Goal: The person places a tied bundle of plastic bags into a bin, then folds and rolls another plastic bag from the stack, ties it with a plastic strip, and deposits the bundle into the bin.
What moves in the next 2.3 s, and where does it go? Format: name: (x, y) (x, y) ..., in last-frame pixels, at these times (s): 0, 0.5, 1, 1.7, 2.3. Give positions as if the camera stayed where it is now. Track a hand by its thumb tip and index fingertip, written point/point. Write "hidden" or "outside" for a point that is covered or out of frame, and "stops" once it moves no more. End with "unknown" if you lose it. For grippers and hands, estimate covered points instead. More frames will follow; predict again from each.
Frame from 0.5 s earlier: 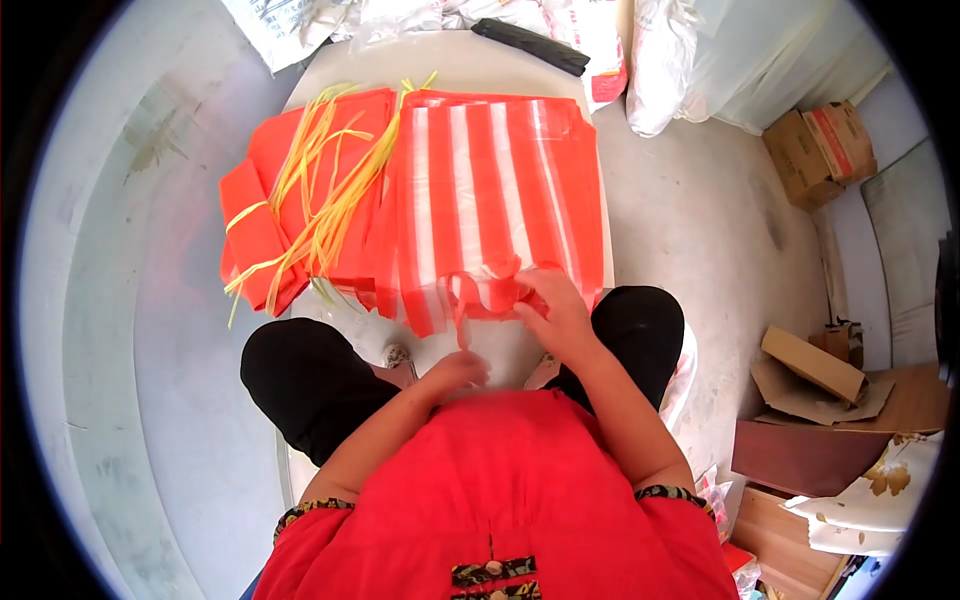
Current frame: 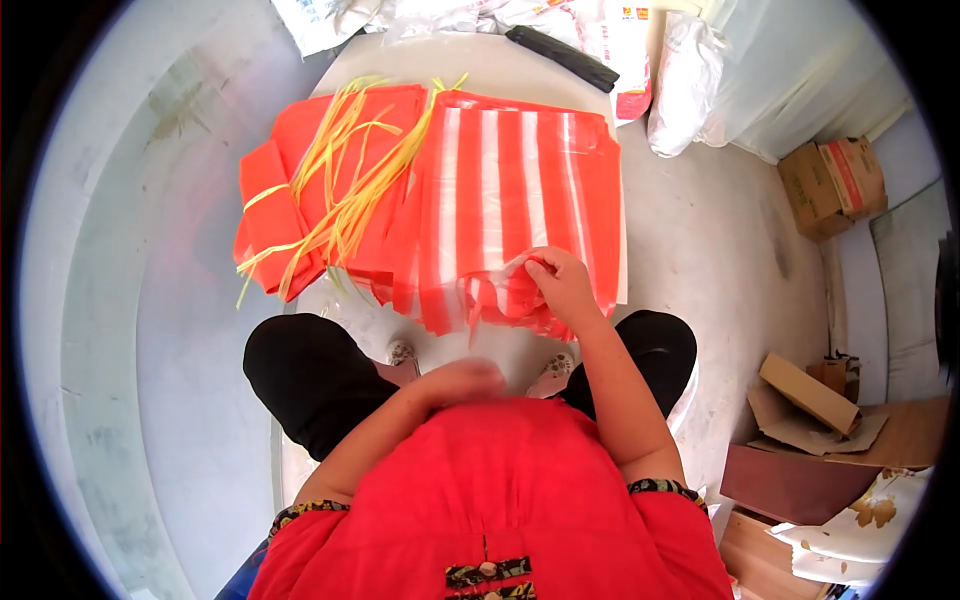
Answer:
left hand: (499, 380)/(501, 385) (408, 250)/(417, 238) (436, 259)/(413, 234) (426, 287)/(417, 257) (441, 248)/(434, 231)
right hand: (529, 263)/(526, 258) (538, 249)/(530, 253) (539, 248)/(531, 249) (446, 326)/(425, 316) (527, 250)/(533, 225)

